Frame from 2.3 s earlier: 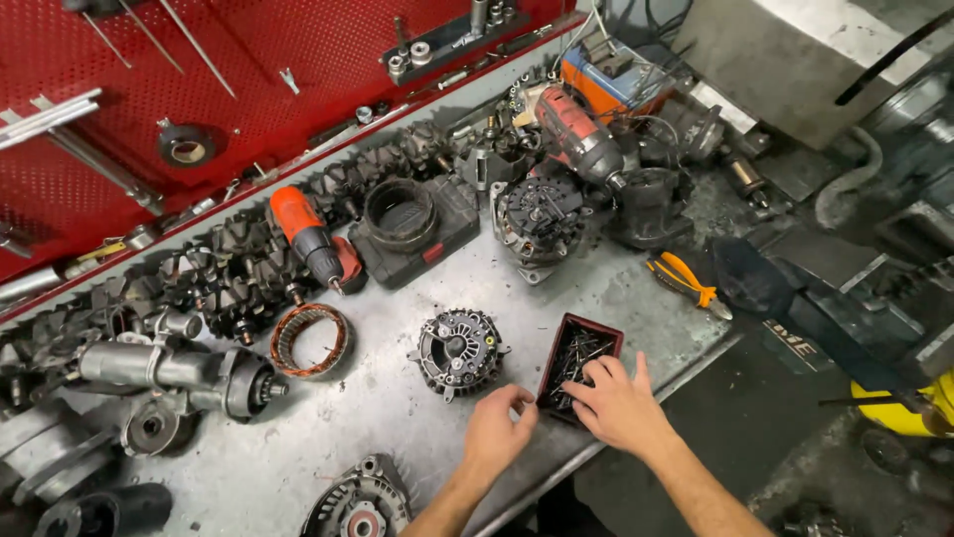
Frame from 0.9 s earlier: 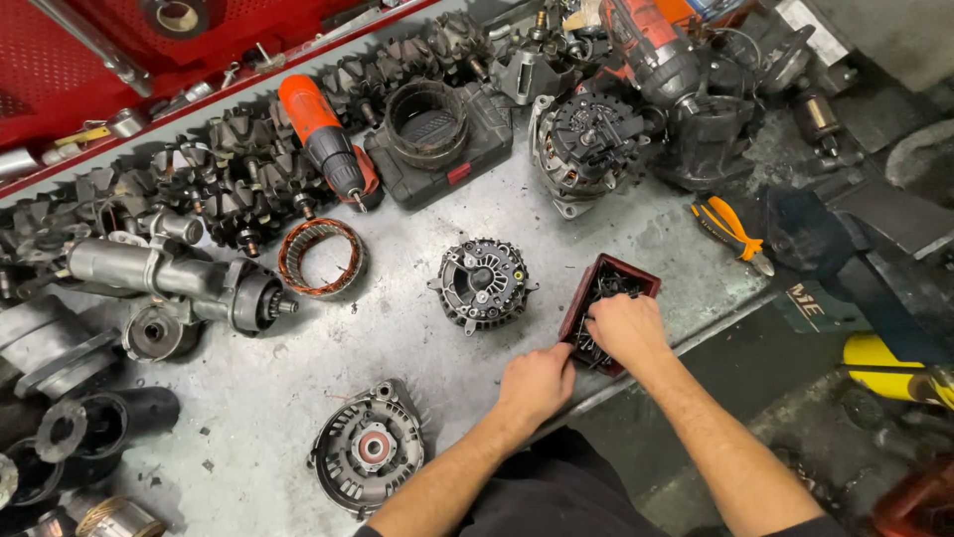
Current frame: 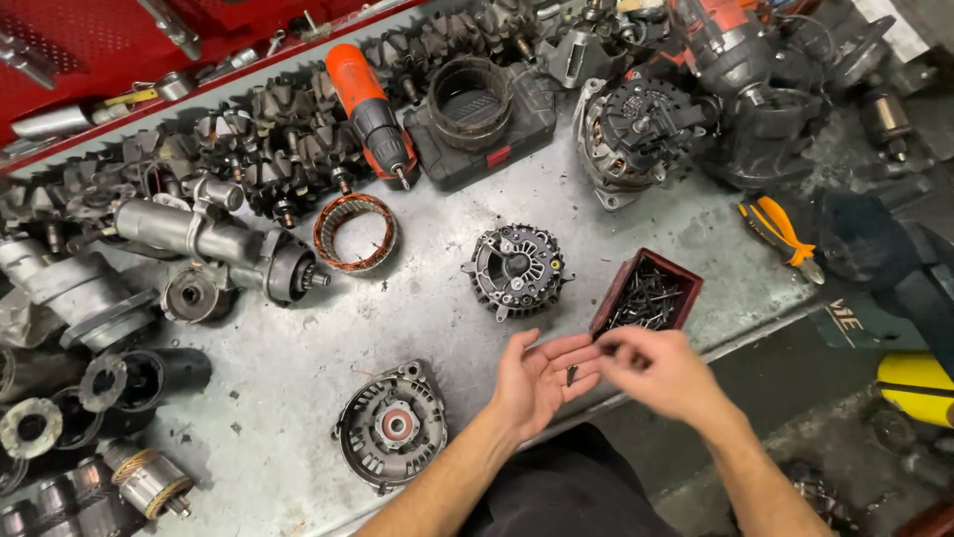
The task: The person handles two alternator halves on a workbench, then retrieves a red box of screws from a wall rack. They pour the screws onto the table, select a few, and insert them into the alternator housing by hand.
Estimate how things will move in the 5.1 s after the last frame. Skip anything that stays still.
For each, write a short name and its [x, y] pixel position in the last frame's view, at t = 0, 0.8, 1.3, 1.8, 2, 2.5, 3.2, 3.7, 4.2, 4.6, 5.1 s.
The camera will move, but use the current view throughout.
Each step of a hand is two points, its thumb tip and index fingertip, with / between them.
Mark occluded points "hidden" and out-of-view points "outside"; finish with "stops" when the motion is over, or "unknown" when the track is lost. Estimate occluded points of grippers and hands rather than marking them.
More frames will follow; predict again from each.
red screw box: [647, 303] [647, 303] [647, 303] [647, 303] [647, 303] [647, 303] [647, 303] [647, 303] [647, 303] [639, 292] [642, 274]
few short screws: [571, 374] [546, 373] [541, 383] [535, 393] [532, 393] [530, 395] [532, 398] [536, 401] [534, 400] [540, 403] hidden
left hand: [535, 330]/[590, 338] [554, 375]/[561, 340] [552, 379]/[562, 348] [543, 375]/[563, 359] [539, 377]/[558, 361] [538, 380]/[558, 365] [540, 382]/[560, 371] [547, 383]/[565, 376] stops
right hand: [610, 369]/[607, 352] [637, 304]/[640, 298] [677, 275]/[686, 266] [650, 297]/[651, 288] [650, 306]/[653, 295] [643, 301]/[650, 300] [682, 280]/[670, 266] [626, 283]/[628, 273] [644, 282]/[652, 264] [657, 319]/[676, 297] [611, 304]/[648, 258]

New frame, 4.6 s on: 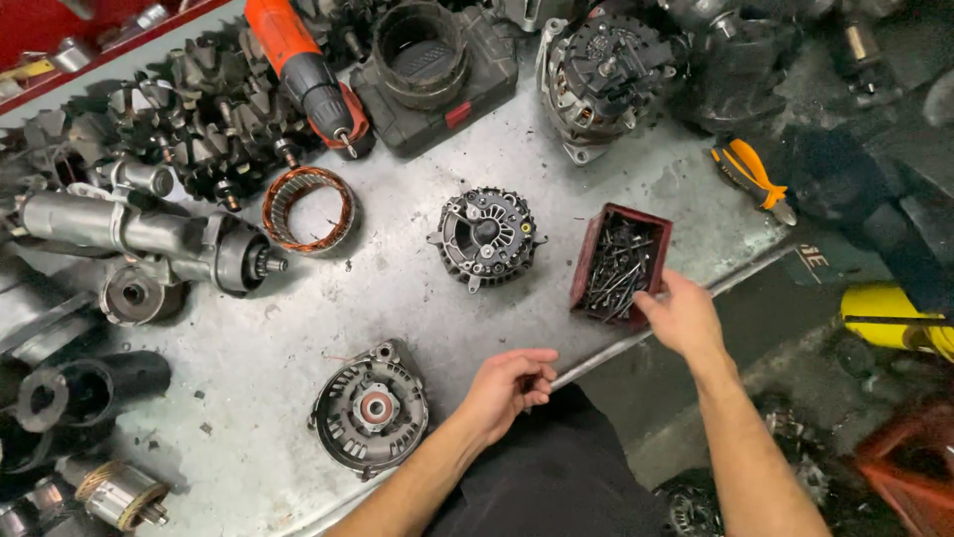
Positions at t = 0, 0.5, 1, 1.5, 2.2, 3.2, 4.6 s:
red screw box: [620, 267] [622, 249] [635, 263] [639, 257] [669, 227] [649, 214] [692, 207]
pile of long dark screws: hidden hidden hidden hidden [648, 244] [617, 255] [617, 255]
right hand: [639, 292]/[658, 267] [592, 280]/[629, 230] [656, 284]/[683, 258] [631, 306]/[692, 255] [664, 271]/[706, 235] [639, 249]/[675, 204] [747, 299]/[720, 293]

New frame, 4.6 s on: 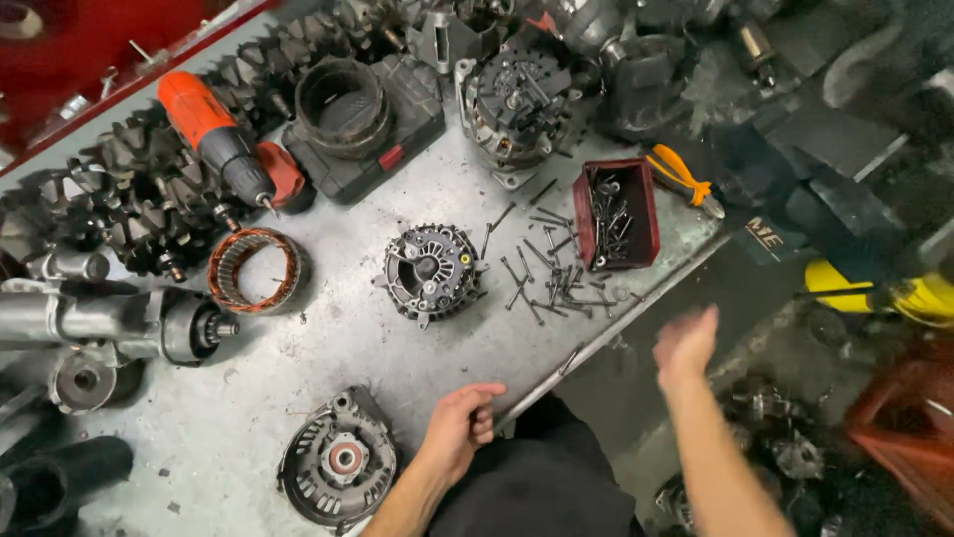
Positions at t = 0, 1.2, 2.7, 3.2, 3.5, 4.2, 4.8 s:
left hand: [489, 394]/[504, 388] [511, 395]/[526, 387] [506, 359]/[520, 355] [519, 389]/[532, 373] stops
right hand: [701, 299]/[677, 295] [570, 354]/[572, 345] [604, 320]/[604, 318] [650, 294]/[653, 283] [668, 260]/[671, 247] [659, 244]/[669, 233] [644, 221]/[650, 215]

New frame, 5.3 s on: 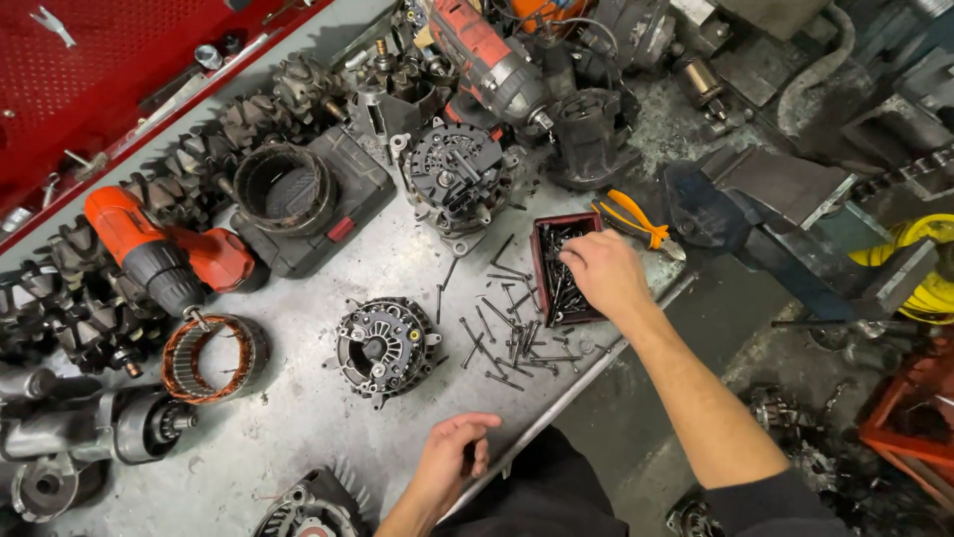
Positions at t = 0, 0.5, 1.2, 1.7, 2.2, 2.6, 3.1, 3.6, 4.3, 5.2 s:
left hand: [482, 430]/[498, 424] [483, 430]/[499, 424] [479, 431]/[494, 424] [478, 430]/[492, 424] [477, 428]/[491, 422] [476, 430]/[489, 423] [480, 428]/[494, 420] [479, 427]/[494, 420] [472, 437]/[486, 430] [461, 448]/[489, 435]
right hand: [565, 254]/[571, 249] [570, 252]/[574, 251] [577, 254]/[584, 252] [599, 244]/[602, 244] [600, 243]/[601, 243] [589, 247]/[590, 247] [599, 251]/[597, 248] [583, 266]/[584, 256] [574, 241]/[572, 242] [577, 245]/[581, 246]

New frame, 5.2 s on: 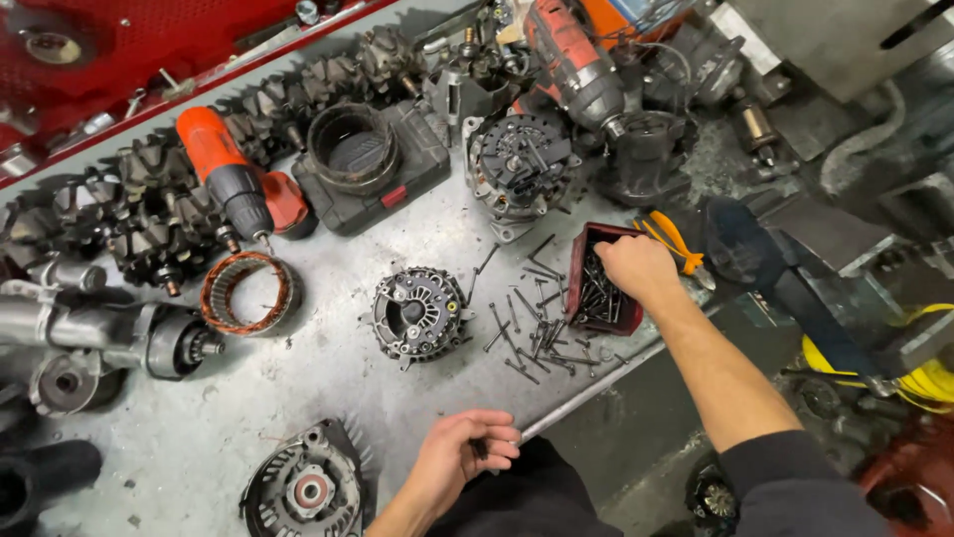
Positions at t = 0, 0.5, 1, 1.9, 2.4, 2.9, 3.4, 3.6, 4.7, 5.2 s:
alternator housing half with red bearing: [306, 485] [306, 485] [306, 485] [306, 485] [306, 485] [306, 485] [306, 485] [306, 485] [317, 460] [334, 443]
few short screws: [477, 446] [473, 443] [470, 461] hidden hidden [143, 489] [150, 473] [159, 472] [197, 464] [197, 464]
single short screw: hidden hidden [455, 492] [458, 515] [449, 485] [284, 353] [196, 455] [253, 478] [377, 485] [437, 475]
left hand: [479, 424]/[506, 418] [429, 415]/[484, 415] [429, 487]/[469, 443] [314, 533]/[323, 521] [139, 518]/[146, 500] outside outside/[53, 523] [122, 501]/[121, 494] [271, 516]/[288, 488] [303, 492]/[304, 481]
right hand: [610, 257]/[612, 258] [605, 254]/[612, 254] [465, 490]/[453, 475] [469, 502]/[460, 507] [450, 488]/[449, 483] [285, 391]/[297, 361] [193, 471]/[203, 443] [252, 494]/[260, 466] [383, 492]/[383, 483] [438, 483]/[440, 470]

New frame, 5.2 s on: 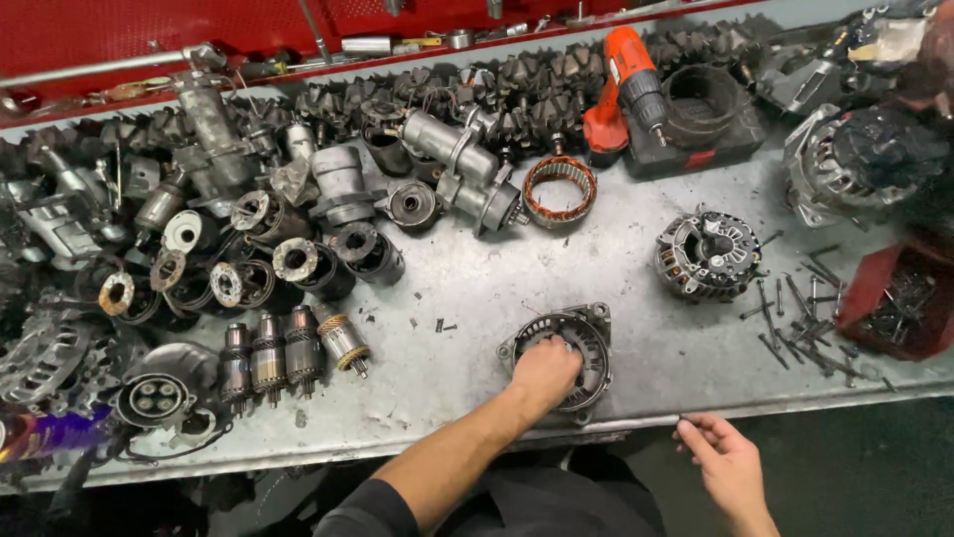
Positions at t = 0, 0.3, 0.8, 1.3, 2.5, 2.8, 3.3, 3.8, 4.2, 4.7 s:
alternator housing half with red bearing: [559, 359] [560, 357] [556, 343] [546, 349] [556, 371] [554, 377] [556, 390] [575, 377] [578, 378] [561, 377]
single short screw: [681, 421] [662, 420] [625, 412] [566, 360] hidden hidden hidden hidden hidden hidden
left hand: [566, 373]/[565, 365] [566, 368]/[562, 361] [549, 361]/[568, 340] [544, 324]/[561, 317] [532, 350]/[557, 342] [536, 337]/[562, 333] [537, 350]/[564, 346] [541, 325]/[562, 326] [545, 328]/[565, 330] [536, 328]/[555, 329]
right hand: [685, 426]/[682, 419] [669, 423]/[666, 416] [631, 420]/[629, 412] [573, 369]/[580, 356] [520, 363]/[521, 341] [536, 352]/[533, 320] [527, 358]/[528, 294] [556, 324]/[546, 292] [553, 325]/[542, 287] [533, 335]/[523, 288]

